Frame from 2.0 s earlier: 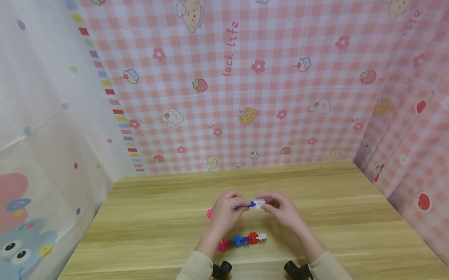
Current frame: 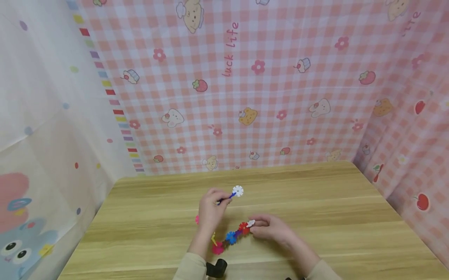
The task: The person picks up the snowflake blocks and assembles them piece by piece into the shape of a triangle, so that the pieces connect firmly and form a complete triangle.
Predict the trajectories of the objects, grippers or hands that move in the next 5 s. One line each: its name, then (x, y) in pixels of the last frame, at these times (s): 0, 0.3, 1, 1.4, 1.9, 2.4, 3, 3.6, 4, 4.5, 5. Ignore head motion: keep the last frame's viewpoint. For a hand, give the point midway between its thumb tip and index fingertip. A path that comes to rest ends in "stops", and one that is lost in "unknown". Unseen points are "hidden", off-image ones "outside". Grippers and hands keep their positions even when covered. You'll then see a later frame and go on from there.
multicolored snowflake block assembly: (222, 229) (223, 226) (240, 220) (240, 220) (240, 222) (240, 224) (238, 226) (237, 228) (238, 227) (238, 226) (240, 223)
left hand: (230, 194) (229, 192) (236, 194) (236, 191) (236, 191) (234, 190) (232, 191) (232, 192) (234, 192) (229, 195) (230, 205)
right hand: (248, 221) (245, 211) (242, 196) (241, 196) (239, 198) (239, 199) (236, 201) (235, 202) (237, 201) (237, 200) (238, 197)

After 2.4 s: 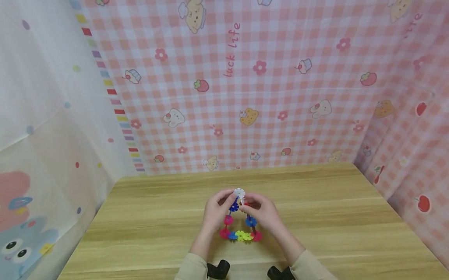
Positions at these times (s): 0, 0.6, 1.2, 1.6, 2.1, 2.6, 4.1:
left hand: (235, 190) (233, 191) (232, 193) (234, 192) (230, 195) (231, 206) (235, 206)

